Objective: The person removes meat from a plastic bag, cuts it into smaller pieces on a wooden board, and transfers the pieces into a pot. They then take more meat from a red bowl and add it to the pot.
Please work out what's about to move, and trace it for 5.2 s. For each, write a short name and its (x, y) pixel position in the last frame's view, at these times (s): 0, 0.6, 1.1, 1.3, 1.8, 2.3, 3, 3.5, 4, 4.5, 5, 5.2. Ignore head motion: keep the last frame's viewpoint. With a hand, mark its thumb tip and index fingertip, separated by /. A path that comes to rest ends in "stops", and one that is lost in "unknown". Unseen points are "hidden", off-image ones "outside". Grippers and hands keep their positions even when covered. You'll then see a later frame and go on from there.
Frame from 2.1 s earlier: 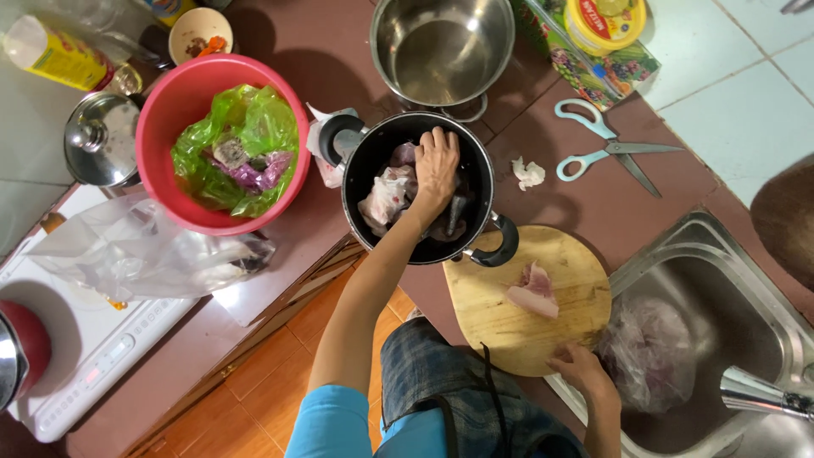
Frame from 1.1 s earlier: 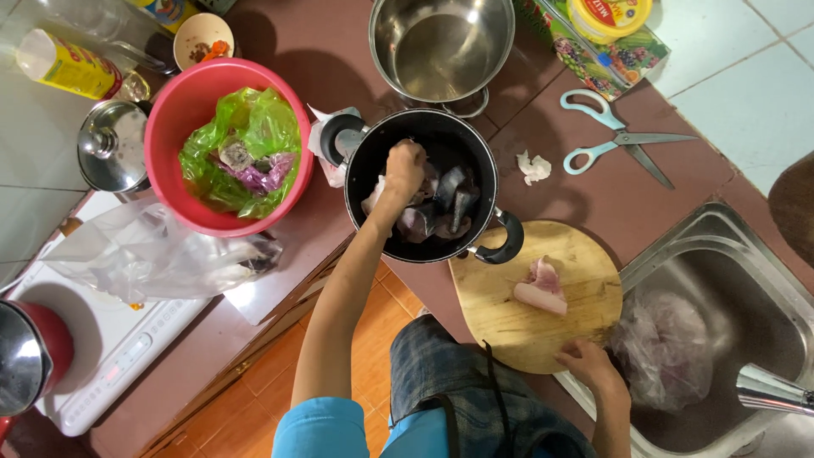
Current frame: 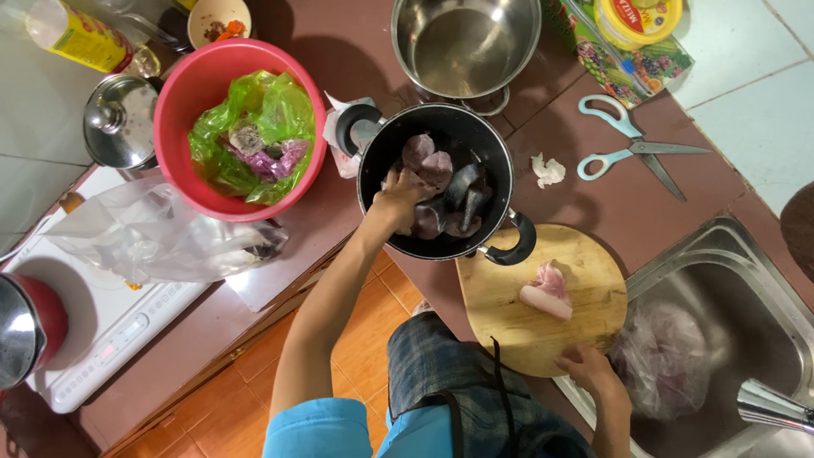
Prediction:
pale fatty meat clump: (397, 193) (410, 181) (237, 118) (237, 127) (263, 144) stops
pink pork piece with skin: (547, 294) (547, 294) (547, 294) (547, 294) (547, 294) (547, 294) (547, 294) (547, 294) (547, 294) (547, 294) (524, 233) (533, 223)
silver-skinned fish steak: (463, 225) (463, 225) (463, 225) (463, 225) (463, 225) (463, 225) (473, 236) (464, 234) (437, 184) (453, 193) stops
dark-skinned fish steak: (427, 221) (427, 221) (427, 221) (427, 221) (427, 197) (435, 179) (395, 159) stops
left hand: (406, 224)/(431, 191) (403, 190)/(402, 174) (258, 140)/(247, 132) (281, 150)/(258, 114) (444, 210)/(446, 191) (453, 188)/(459, 180) (491, 236)/(468, 232) (475, 250)/(469, 241) (440, 194)/(435, 170) (452, 170)/(445, 145) (537, 247)/(540, 224) (552, 242)/(547, 223)
right hand: (559, 360)/(564, 357) (560, 363)/(566, 360) (559, 358)/(568, 355) (557, 356)/(565, 354) (560, 366)/(567, 360) (569, 368)/(580, 363) (574, 367)/(586, 364) (575, 362)/(587, 359) (579, 364)/(589, 358) (585, 370)/(589, 374) (651, 273)/(650, 279) outside

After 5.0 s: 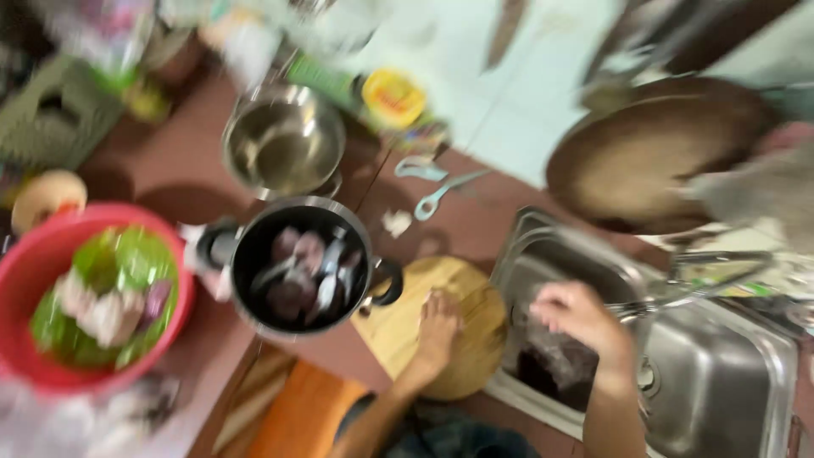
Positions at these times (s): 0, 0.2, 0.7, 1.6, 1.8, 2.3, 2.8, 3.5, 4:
pink pork piece with skin: (441, 308) (448, 297) (461, 312) (485, 339) (484, 338) (482, 346) (472, 337) (463, 336) (464, 335)
cleaver with wooden handle: hidden outside outside (646, 319) (577, 322) (577, 329) (577, 373) (502, 375) (524, 373)
left hand: (456, 317)/(452, 297) (468, 309)/(459, 294) (515, 294)/(507, 268) (489, 355)/(494, 332) (487, 342)/(491, 328) (488, 361)/(476, 332) (481, 350)/(474, 329) (460, 319)/(452, 319) (464, 320)/(455, 317)
right hand: (534, 310)/(537, 315) (609, 192)/(614, 195) outside (629, 342)/(618, 309) (578, 354)/(569, 330) (586, 349)/(578, 330) (589, 403)/(575, 376) (510, 408)/(514, 397) (529, 401)/(519, 390)

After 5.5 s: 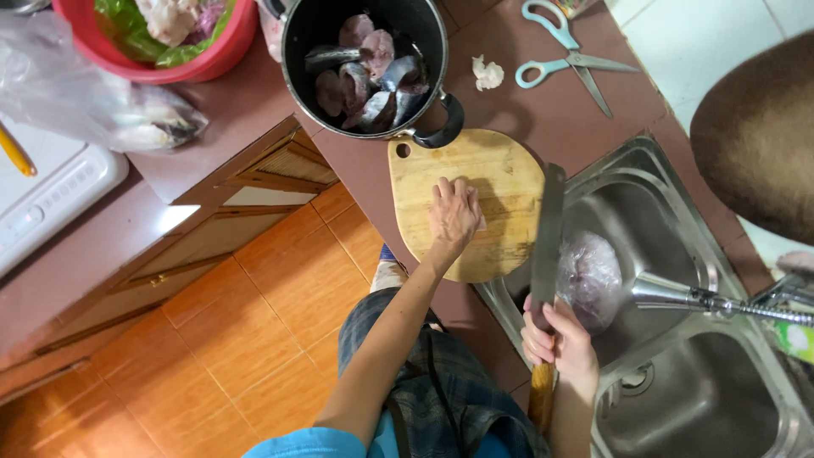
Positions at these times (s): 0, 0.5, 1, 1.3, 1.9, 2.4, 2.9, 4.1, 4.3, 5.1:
cleaver with wooden handle: (546, 270) (529, 267) (483, 248) (483, 260) (480, 244) (474, 214) (478, 217) (473, 236) (474, 236) (475, 243)
right hand: (547, 306)/(532, 309) (520, 303)/(520, 295) (483, 295)/(500, 271) (483, 300)/(487, 288) (478, 294)/(483, 286) (474, 265)/(475, 259) (473, 267)/(477, 250) (476, 294)/(480, 282) (475, 290)/(478, 281) (476, 279)/(482, 266)

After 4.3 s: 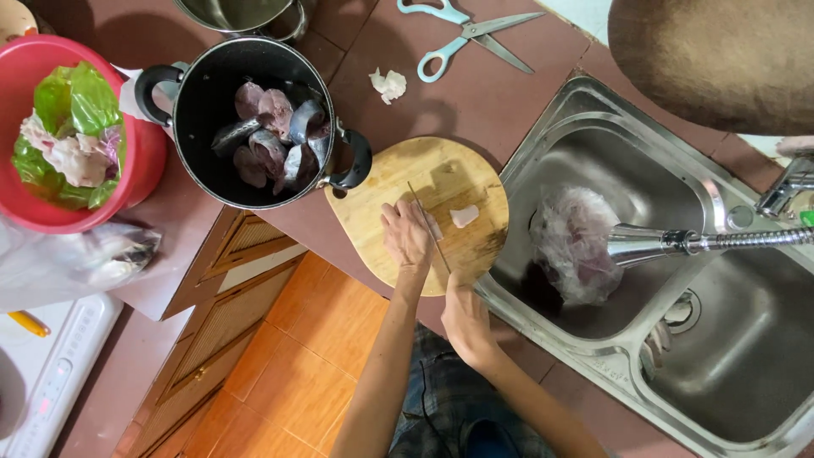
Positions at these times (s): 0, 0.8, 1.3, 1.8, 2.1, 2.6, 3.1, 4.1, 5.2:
cleaver with wooden handle: (436, 244) (442, 250) (437, 228) (437, 216) (447, 226) (439, 246) (440, 253) (435, 241) (440, 212)
left hand: (416, 204)/(412, 211) (419, 206)/(410, 202) (417, 208)/(411, 202) (415, 207)/(412, 203) (421, 201)/(411, 198) stops
right hand: (455, 297)/(456, 286) (452, 286)/(457, 268) (451, 269)/(460, 260) (456, 261)/(454, 241) (468, 278)/(472, 253) (459, 300)/(461, 282) (458, 309)/(460, 296) (447, 280)/(448, 264) (453, 248)/(457, 234)

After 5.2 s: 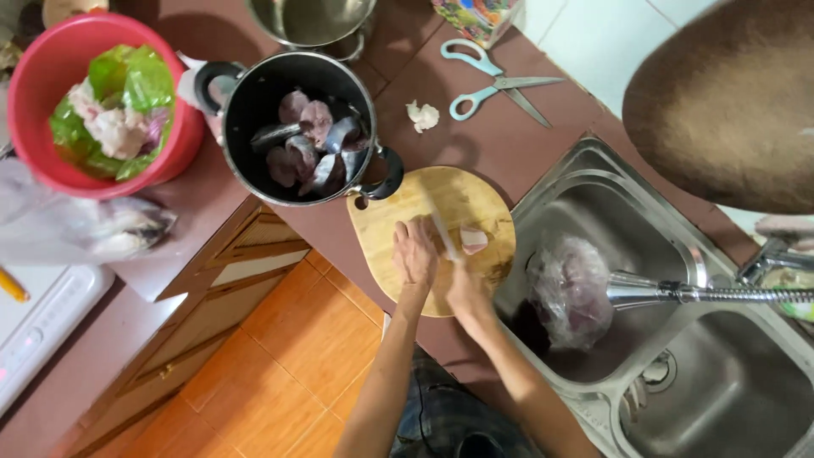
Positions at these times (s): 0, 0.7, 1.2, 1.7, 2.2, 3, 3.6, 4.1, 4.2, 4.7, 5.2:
pink pork piece with skin: (425, 239) (424, 239) (419, 236) (420, 237) (421, 242) (418, 244) (420, 245) (418, 249) (422, 253) (434, 254) (425, 240)
cleaver with wooden handle: (446, 239) (439, 269) (432, 248) (440, 276) (433, 257) (426, 245) (460, 244) (427, 245) (428, 240) (461, 266) (447, 268)
left hand: (425, 225)/(423, 218) (425, 225)/(422, 218) (420, 228)/(420, 218) (420, 227)/(421, 216) (431, 241)/(421, 229) (428, 236)/(420, 227) (421, 233)/(418, 228) (417, 237)/(418, 229) (419, 240)/(421, 232) (428, 237)/(432, 237) (426, 229)/(423, 225)
right hand: (454, 274)/(460, 262) (453, 321)/(457, 308) (444, 292)/(447, 283) (449, 316)/(452, 296) (441, 301)/(447, 277) (435, 281)/(434, 282) (465, 288)/(467, 268) (446, 292)/(447, 282) (446, 277)/(446, 272) (472, 311)/(478, 304) (462, 316)/(465, 308)

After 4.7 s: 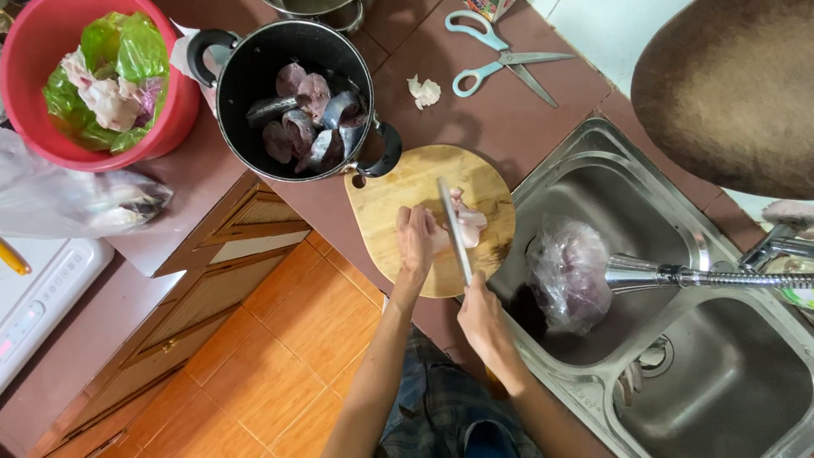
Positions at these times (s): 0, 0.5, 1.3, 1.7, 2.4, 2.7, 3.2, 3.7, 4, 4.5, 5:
pink pork piece with skin: (431, 233) (423, 219) stops
cleaver with wooden handle: (459, 246) (445, 248) (441, 254) (431, 221) (440, 254) (440, 251) (437, 248) (425, 216) (430, 220) (438, 239) (437, 221)
left hand: (426, 216)/(430, 216) (424, 208)/(420, 204) (422, 207)/(417, 200) (423, 214)/(422, 202) (421, 216)/(420, 205) (419, 215)/(420, 209) (421, 217)/(419, 207) (421, 209)/(415, 209) (423, 209)/(418, 207) stops
right hand: (469, 291)/(476, 284) (459, 296)/(462, 288) (454, 300)/(458, 290) (442, 269)/(448, 262) (448, 298)/(452, 285) (446, 291)/(448, 280) (443, 297)/(449, 274) (436, 263)/(437, 262) (445, 256)/(440, 266) (444, 277)/(441, 262) (455, 270)/(455, 255)

